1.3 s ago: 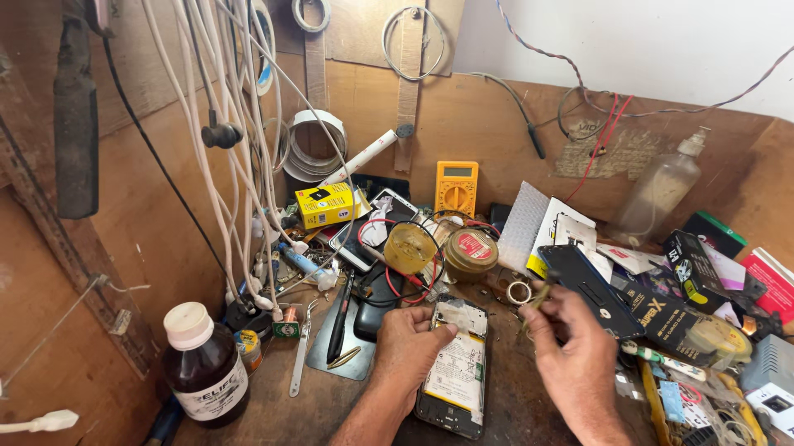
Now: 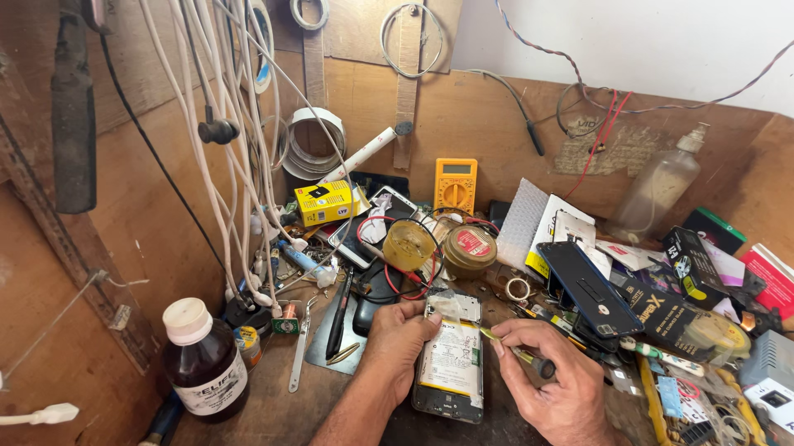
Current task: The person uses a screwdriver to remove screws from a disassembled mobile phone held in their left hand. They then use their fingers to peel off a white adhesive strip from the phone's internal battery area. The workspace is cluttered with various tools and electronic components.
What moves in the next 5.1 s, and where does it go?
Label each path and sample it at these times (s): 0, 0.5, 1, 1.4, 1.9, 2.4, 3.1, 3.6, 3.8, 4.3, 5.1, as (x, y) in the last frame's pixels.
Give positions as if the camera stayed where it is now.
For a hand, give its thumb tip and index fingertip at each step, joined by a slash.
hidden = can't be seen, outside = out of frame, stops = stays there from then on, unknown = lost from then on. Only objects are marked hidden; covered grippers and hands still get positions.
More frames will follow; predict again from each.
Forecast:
yellow-green screwdriver with black cap: (516, 351) (515, 351) (510, 353) (511, 352) (510, 354) (542, 327) (499, 298) (498, 301) (499, 301) (503, 302) (524, 320)
silver and black motherboard cover plate: (454, 306) (454, 306) (452, 305) (455, 303) (455, 302) (455, 302) (455, 305) (456, 305) (457, 305) (461, 306) (472, 297)
left hand: (439, 316)/(446, 306) (439, 315)/(443, 306) (439, 315)/(443, 300) (440, 318)/(432, 287) (442, 322)/(435, 278) (441, 322)/(437, 277) (443, 324)/(442, 278) (440, 328)/(429, 286) (440, 329)/(432, 286) (441, 328)/(431, 290) (443, 327)/(440, 297)
right hand: (502, 349)/(510, 340) (500, 348)/(508, 340) (497, 353)/(501, 342) (497, 353)/(501, 341) (495, 353)/(499, 342) (540, 321)/(536, 317) (473, 303)/(476, 308) (474, 299)/(472, 305) (474, 300)/(474, 307) (479, 300)/(483, 310) (495, 291)/(502, 300)

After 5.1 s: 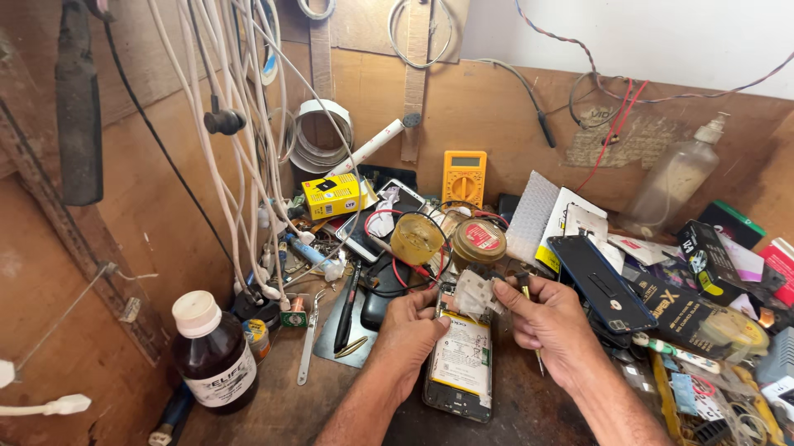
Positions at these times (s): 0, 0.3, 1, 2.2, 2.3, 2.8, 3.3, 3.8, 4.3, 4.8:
yellow-green screwdriver with black cap: (531, 316) (533, 317) (649, 302) (618, 268) (581, 276) (514, 307) (512, 304) (513, 299) (505, 308) (501, 304)
silver and black motherboard cover plate: (478, 292) (483, 298) (589, 261) (574, 261) (577, 263) (591, 277) stops
left hand: (448, 323)/(445, 292) (449, 318)/(443, 293) (448, 317)/(447, 295) (442, 319)/(448, 290) (441, 320)/(446, 290) (441, 316)/(438, 285) (439, 315)/(432, 278) (438, 317)/(440, 282) (452, 312)/(450, 279) (442, 316)/(446, 276)
right hand: (502, 287)/(508, 296) (505, 286)/(506, 296) (619, 261)/(636, 266) (582, 255)/(589, 250) (549, 269)/(550, 267) (496, 302)/(505, 291) (499, 304)/(507, 288) (513, 312)/(517, 282) (511, 314)/(517, 288) (507, 305)/(510, 285)

